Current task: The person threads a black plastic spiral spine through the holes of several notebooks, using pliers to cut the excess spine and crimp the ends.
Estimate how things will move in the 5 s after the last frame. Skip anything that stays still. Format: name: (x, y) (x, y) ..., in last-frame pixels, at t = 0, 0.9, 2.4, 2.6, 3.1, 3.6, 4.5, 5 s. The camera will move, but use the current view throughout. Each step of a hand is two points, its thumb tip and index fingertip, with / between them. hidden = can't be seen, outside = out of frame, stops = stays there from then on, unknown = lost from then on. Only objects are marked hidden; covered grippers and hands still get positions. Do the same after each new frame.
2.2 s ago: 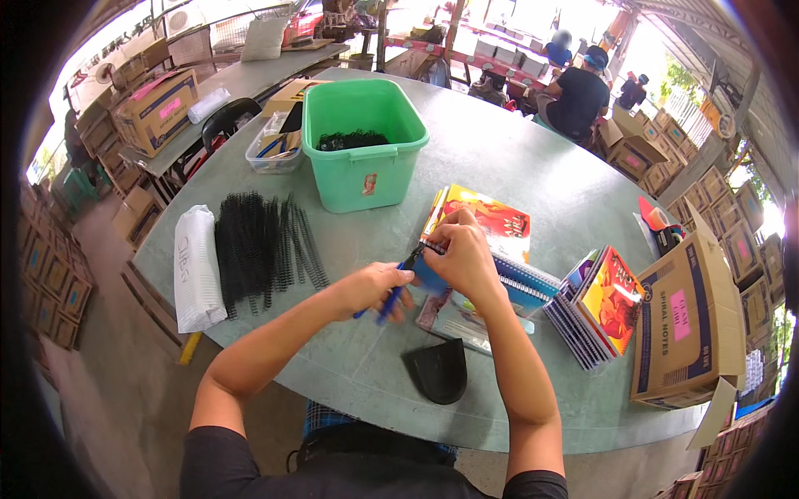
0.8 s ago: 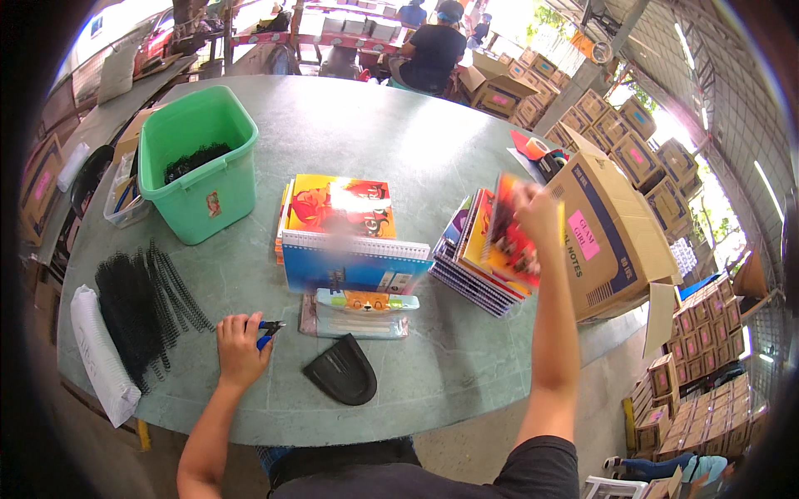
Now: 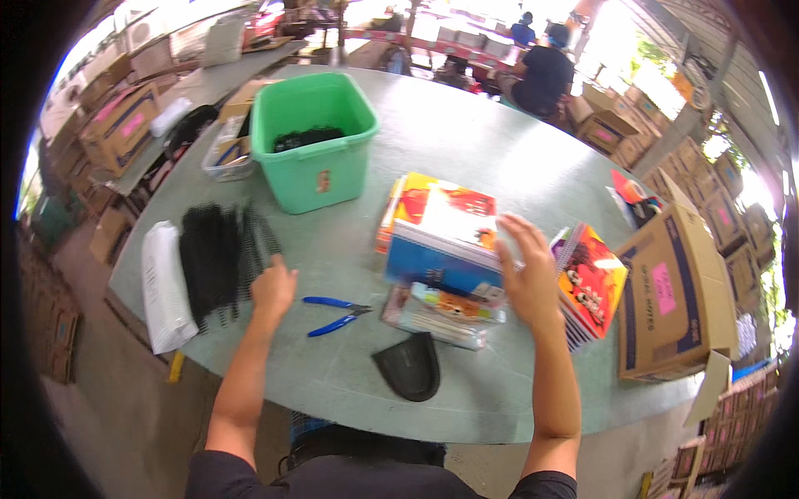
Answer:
orange and blue notebook: (446, 262) (444, 276) (445, 281) (446, 280) (451, 285) stops
black spiral coil: hidden (292, 228) (350, 271) (336, 266) (327, 268) (342, 263) (356, 243) (363, 233)
left hand: (293, 272)/(275, 265) (288, 193)/(300, 187) (387, 263)/(382, 253) (389, 258)/(383, 249) (385, 265)/(377, 258) (390, 251)/(383, 253) unknown
right hand: (496, 244)/(501, 221) (403, 262)/(408, 247) (402, 271)/(403, 254) (410, 270)/(407, 250) (414, 272)/(406, 256) (422, 282)/(410, 263) (418, 248)/(420, 237) (411, 246)/(422, 232)

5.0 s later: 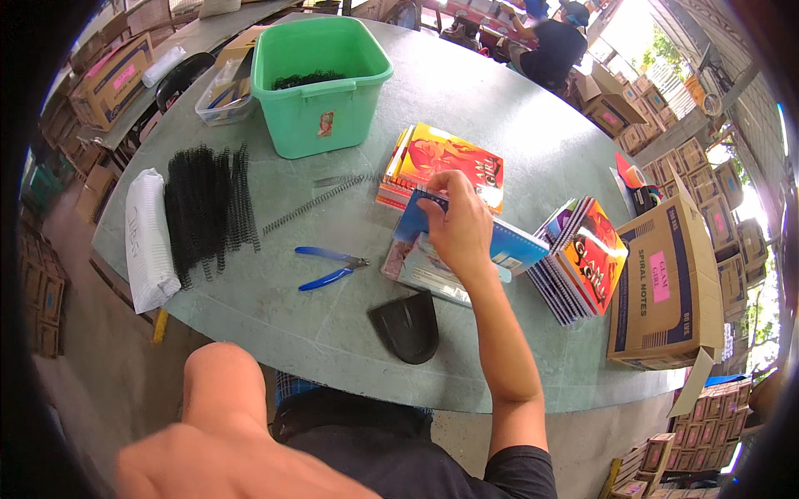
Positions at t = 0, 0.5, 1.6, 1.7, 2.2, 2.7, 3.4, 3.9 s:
black rubber pad: (406, 327) (399, 272) (403, 190) (395, 233) (416, 254) (437, 220) (443, 272) (419, 300)
orange and blue notebook: (474, 240) (471, 233) (464, 234) (455, 228) (455, 223) (464, 235) (471, 230) (454, 230)
black spiral coil: (365, 180) (367, 185) (372, 174) (373, 172) (411, 179) (404, 181) (396, 184) (410, 209)
right hand: (416, 197)/(429, 183) (457, 219)/(461, 206) (501, 243)/(503, 241) (491, 234)/(493, 232) (490, 234)/(487, 228) (492, 238)/(493, 230) (498, 239)/(498, 228) (459, 229)/(467, 224)

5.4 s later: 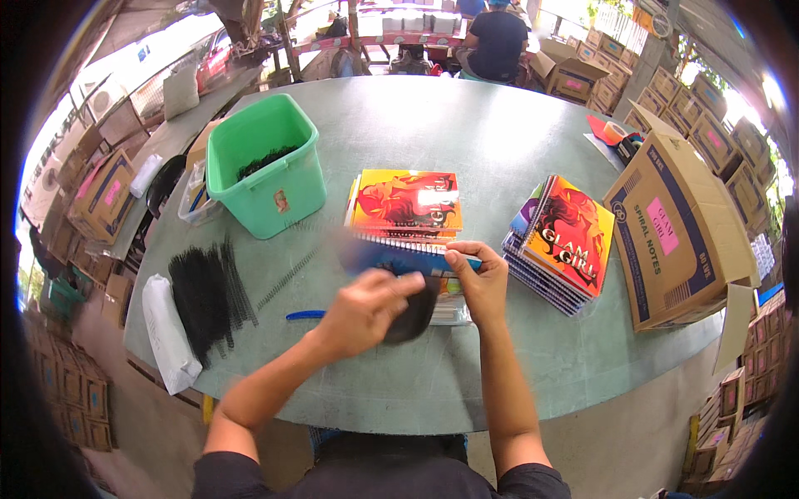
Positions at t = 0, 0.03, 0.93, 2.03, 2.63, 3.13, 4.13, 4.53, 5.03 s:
blue-handled pliers: (308, 316) (308, 316) (308, 316) (324, 303) (316, 273) (324, 286) (336, 316) stops
black rubber pad: (409, 308) (406, 283) (418, 357) stops
orange and blue notebook: (412, 257) (423, 257) (400, 261) (414, 253) (416, 262) (392, 257) (573, 231) (579, 229) (571, 223)
black spiral coil: (387, 241) (395, 245) (394, 248) (410, 232) (416, 249) (398, 241) (609, 242) (584, 229) (545, 212)
left hand: (398, 303)/(417, 282) (398, 297)/(416, 275) (426, 310)/(443, 288) (325, 323)/(330, 299) (337, 282)/(339, 281) (347, 286)/(351, 273) (340, 327)/(330, 300) stops
right hand: (448, 250)/(449, 245) (454, 251)/(450, 245) (455, 257)/(456, 230) (364, 244)/(359, 227) (356, 246)/(351, 232) (311, 180)/(307, 148) (605, 268)/(606, 244) (593, 271)/(594, 252) (575, 275)/(578, 254)

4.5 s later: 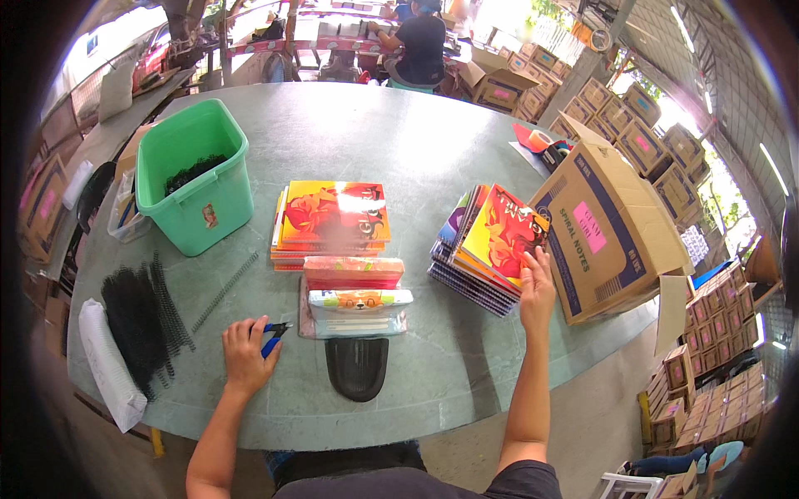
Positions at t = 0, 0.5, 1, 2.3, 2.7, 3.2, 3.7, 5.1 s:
blue-handled pliers: (273, 334) (274, 336) (275, 336) (255, 337) stops
stack of unbound notebooks: (333, 216) (333, 216) (335, 218) (298, 232) (479, 339) (462, 366) (463, 365) (363, 264)
black spiral coil: (511, 236) (473, 221) hidden hidden hidden (549, 261) (549, 261) hidden
left hand: (278, 346)/(264, 319) (277, 349)/(263, 321) (282, 347)/(267, 321) (269, 273)/(252, 239) (440, 357)/(435, 319) (441, 369)/(450, 329) (444, 375)/(436, 339) (306, 307)/(295, 286)
right hand: (522, 274)/(522, 257) (504, 279)/(506, 260) (302, 257)/(281, 229) (383, 267)/(438, 192) (511, 363)/(527, 333) (481, 380)/(497, 361) (481, 382)/(497, 366) (392, 289)/(404, 268)

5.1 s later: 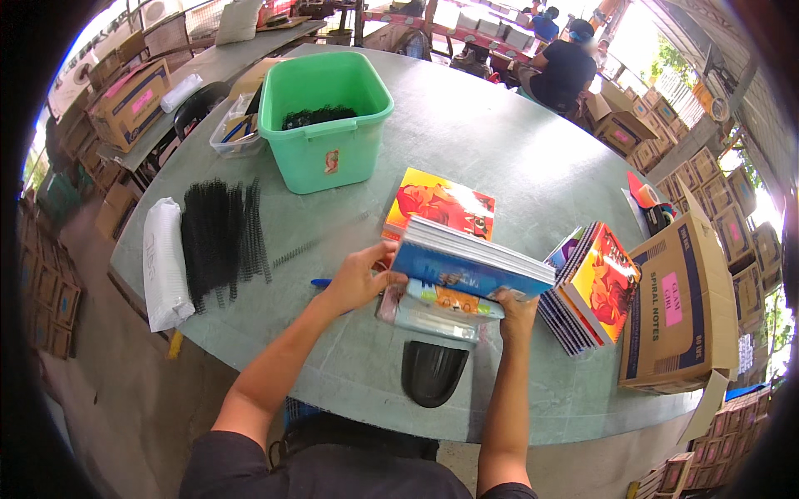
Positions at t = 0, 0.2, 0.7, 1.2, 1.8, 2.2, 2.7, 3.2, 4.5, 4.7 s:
black spiral coil: (318, 240) (318, 240) (318, 240) (341, 228) (345, 229) (335, 239) (337, 242) hidden (340, 270) (322, 283)
left hand: (407, 282)/(401, 257) (388, 259)/(384, 240) unknown
right hand: (491, 292)/(507, 277) (485, 290)/(496, 278) (534, 307)/(525, 301) (539, 329)/(547, 320) (425, 269)/(414, 251) (420, 272)/(426, 235) (407, 260)/(413, 247) (415, 252)/(409, 242) (394, 255)/(413, 250) (411, 258)/(411, 247)

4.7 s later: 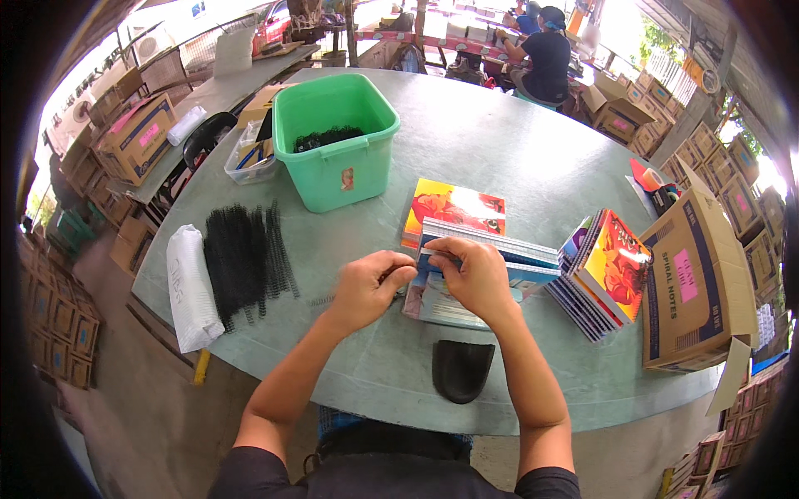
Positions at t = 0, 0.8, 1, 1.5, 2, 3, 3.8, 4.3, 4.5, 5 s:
blue-handled pliers: (374, 305) (374, 305) (376, 307) (401, 266) (408, 240) hidden (354, 300) stops
black rubber pad: (461, 371) (461, 371) (461, 371) (461, 371) (461, 371) (421, 298) (454, 315) (485, 296) (498, 269) (530, 254)
orange and blue notebook: (499, 272) (503, 274) (501, 272) (501, 275) (498, 269) (480, 263) (487, 265) (486, 263) (495, 271) (513, 276)
black spiral coil: (350, 291) (388, 245) (375, 264) (392, 251) (396, 217) (422, 244) (453, 239) (475, 241) (464, 244) (474, 245)
left hand: (409, 269)/(407, 263) (412, 301)/(414, 276) (360, 323)/(366, 299) (388, 289)/(387, 257) (382, 259)/(383, 239) (405, 273)/(412, 247) (440, 285)/(458, 267) (460, 271)/(478, 246) (462, 254)/(480, 226) (486, 242)/(497, 207)
right hand: (431, 260)/(430, 250) (429, 259)/(437, 248) (425, 258)/(433, 250) (426, 258)/(433, 246) (427, 241)/(438, 237) (471, 261)/(475, 260) (534, 285)/(535, 273) (524, 273)/(518, 269) (523, 276)/(516, 270) (557, 274)/(522, 272)

